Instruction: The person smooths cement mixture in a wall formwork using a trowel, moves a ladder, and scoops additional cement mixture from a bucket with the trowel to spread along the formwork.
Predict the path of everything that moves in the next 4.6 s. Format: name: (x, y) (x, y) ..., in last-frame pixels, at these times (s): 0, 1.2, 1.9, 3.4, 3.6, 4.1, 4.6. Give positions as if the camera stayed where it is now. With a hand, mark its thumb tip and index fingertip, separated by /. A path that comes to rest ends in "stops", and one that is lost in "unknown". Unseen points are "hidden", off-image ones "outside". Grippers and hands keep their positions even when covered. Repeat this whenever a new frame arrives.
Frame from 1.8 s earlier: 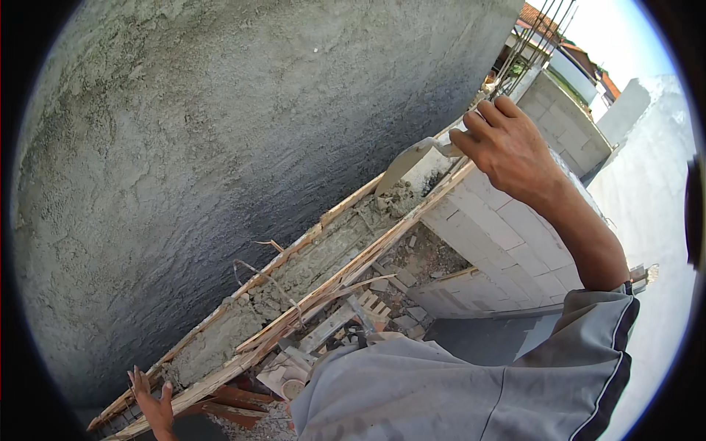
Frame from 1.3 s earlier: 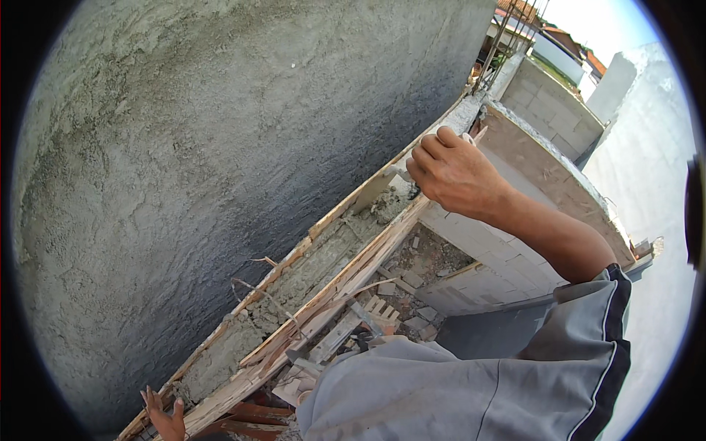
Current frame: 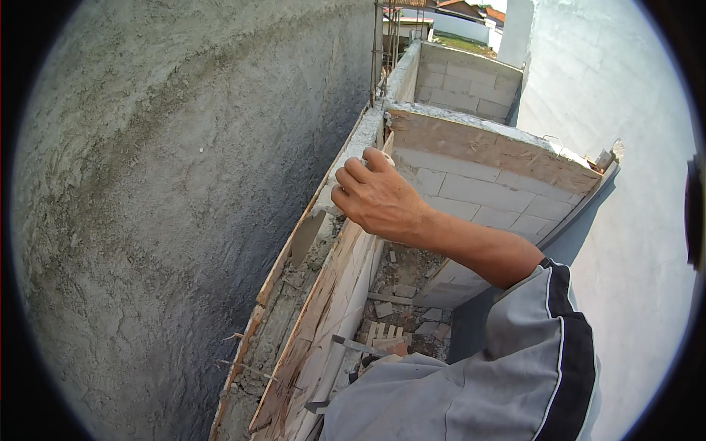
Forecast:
metal trowel with wooden handle: (310, 229) (248, 220) (250, 218) (256, 215) stops
left hand: outside (319, 423)/(302, 412) (326, 390)/(313, 362) (492, 384)/(332, 286) outside/(338, 296) (303, 423)/(294, 402) (304, 421)/(295, 412)
right hand: (348, 203)/(348, 197) (290, 242)/(288, 221) (290, 240)/(292, 223) stops

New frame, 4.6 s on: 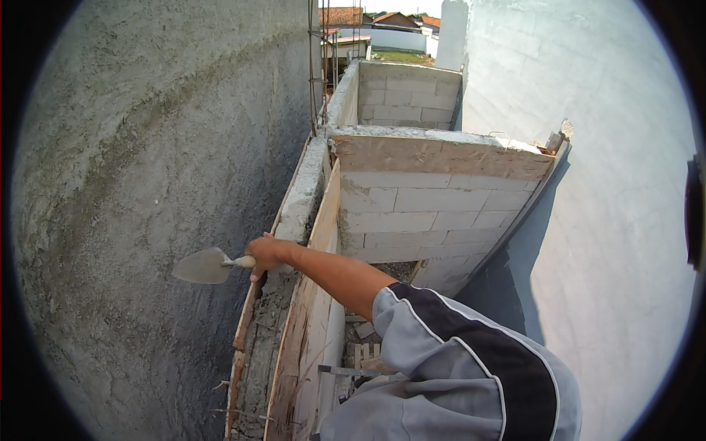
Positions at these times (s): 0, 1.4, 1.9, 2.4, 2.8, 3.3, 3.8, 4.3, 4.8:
left hand: outside outside outside outside (312, 440)/(241, 386) (315, 373)/(322, 339) (381, 426)/(276, 337) outside outside

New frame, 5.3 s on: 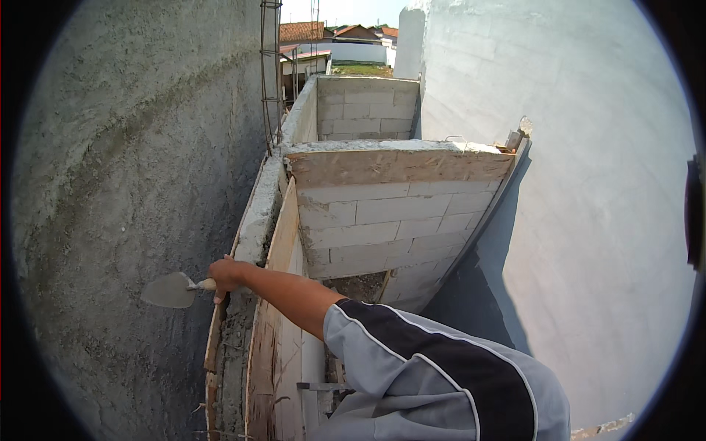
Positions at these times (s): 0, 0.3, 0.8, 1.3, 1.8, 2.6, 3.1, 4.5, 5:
metal trowel with wooden handle: (179, 290) (181, 287) (181, 288) (180, 288) (180, 287) (192, 281) (192, 264) stops
right hand: (218, 303)/(217, 286) (220, 303)/(218, 284) (221, 303)/(218, 282) (221, 304)/(219, 282) (221, 301)/(219, 284) (218, 291)/(225, 272) (229, 274)/(235, 258) (230, 258)/(233, 246) (228, 250)/(228, 239)

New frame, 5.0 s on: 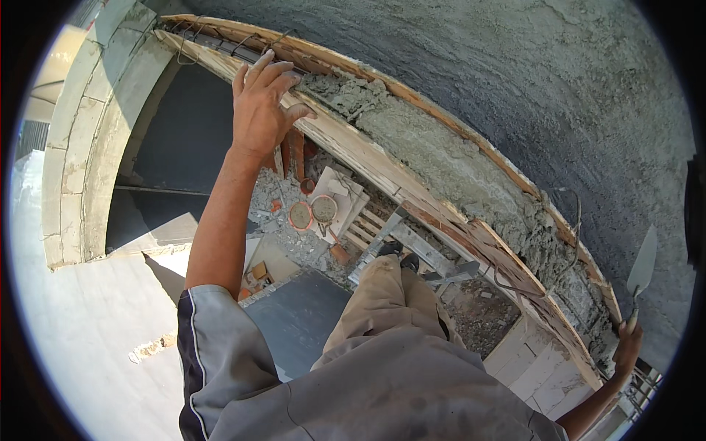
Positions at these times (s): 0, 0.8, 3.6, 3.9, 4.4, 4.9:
metal trowel with wooden handle: (640, 276) (636, 276) (422, 233) (419, 233) (420, 231) (424, 228)
left hand: (306, 112)/(296, 77) (285, 106)/(271, 75) unknown
right hand: (625, 323)/(628, 323) (617, 320)/(620, 332) (426, 260)/(435, 251) (423, 257)/(431, 244) (426, 260)/(434, 249) (427, 260)/(436, 253)

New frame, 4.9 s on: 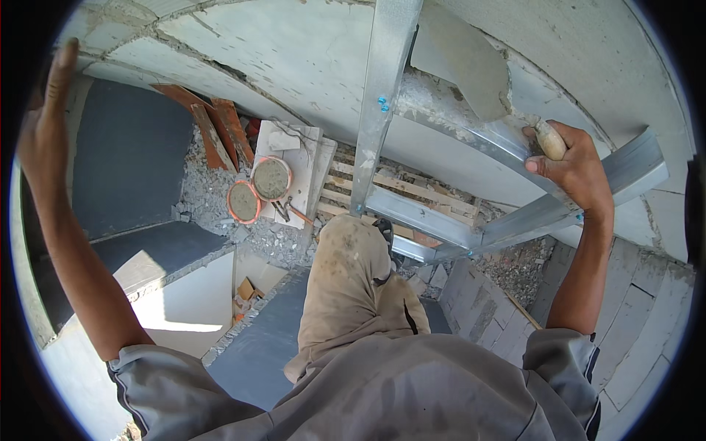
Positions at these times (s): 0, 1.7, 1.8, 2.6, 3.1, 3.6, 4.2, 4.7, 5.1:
metal trowel with wooden handle: (485, 86) (624, 208) (629, 213) hidden hidden (585, 181) (595, 114) (530, 320) (608, 272)
orange bucket of cement: (243, 202) (243, 202) (243, 202) (248, 205) (248, 209) (249, 225) (227, 169) (586, 357) (663, 230)
left hand: (159, 83)/(118, 36) (244, 209)/(229, 208) (241, 209)/(225, 208) (250, 218)/(241, 217) (246, 222)/(244, 230) (237, 223)/(238, 233) (167, 168)/(180, 193) unknown
right hand: (526, 172)/(539, 149) (607, 213)/(620, 189) (615, 219)/(628, 198) (638, 234)/(653, 213) (640, 240)/(655, 217) (564, 208)/(576, 176) (561, 172)/(574, 175) (429, 276)/(463, 243) (547, 236)/(569, 206)

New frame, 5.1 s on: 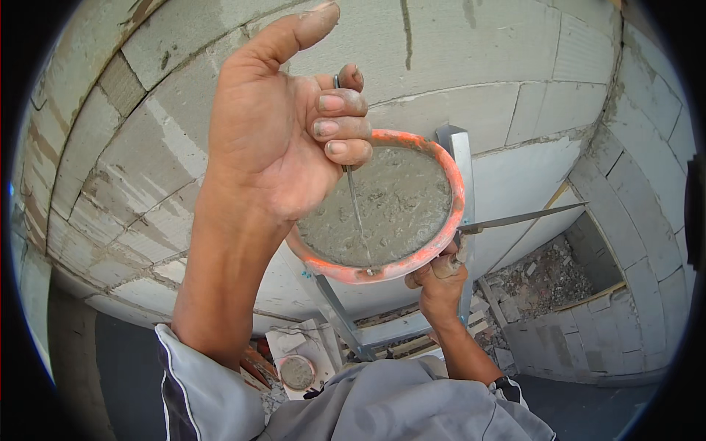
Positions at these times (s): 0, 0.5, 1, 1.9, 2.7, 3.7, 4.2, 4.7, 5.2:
metal trowel with wooden handle: (494, 224) (520, 173) (436, 101) (458, 135) (439, 100) (423, 153) (410, 140) (408, 227) (416, 216)
orange bucket of cement: (375, 205) (369, 198) (367, 200) (350, 213) (376, 220) (382, 235) (381, 232) stops
left hand: (299, 23)/(365, 72) (313, 97)/(321, 118) (276, 196)/(276, 199) (267, 194)/(270, 207) (283, 203)/(284, 219) (305, 228)/(308, 231) (304, 223)/(303, 233) stops
right hand: (416, 261)/(429, 232) (451, 223)/(463, 206) (447, 152)/(456, 131) (446, 148)/(446, 127) (456, 155)/(466, 146) (454, 180)/(458, 161) (502, 147)/(494, 130) (432, 253)/(444, 251) (458, 239)/(456, 225)

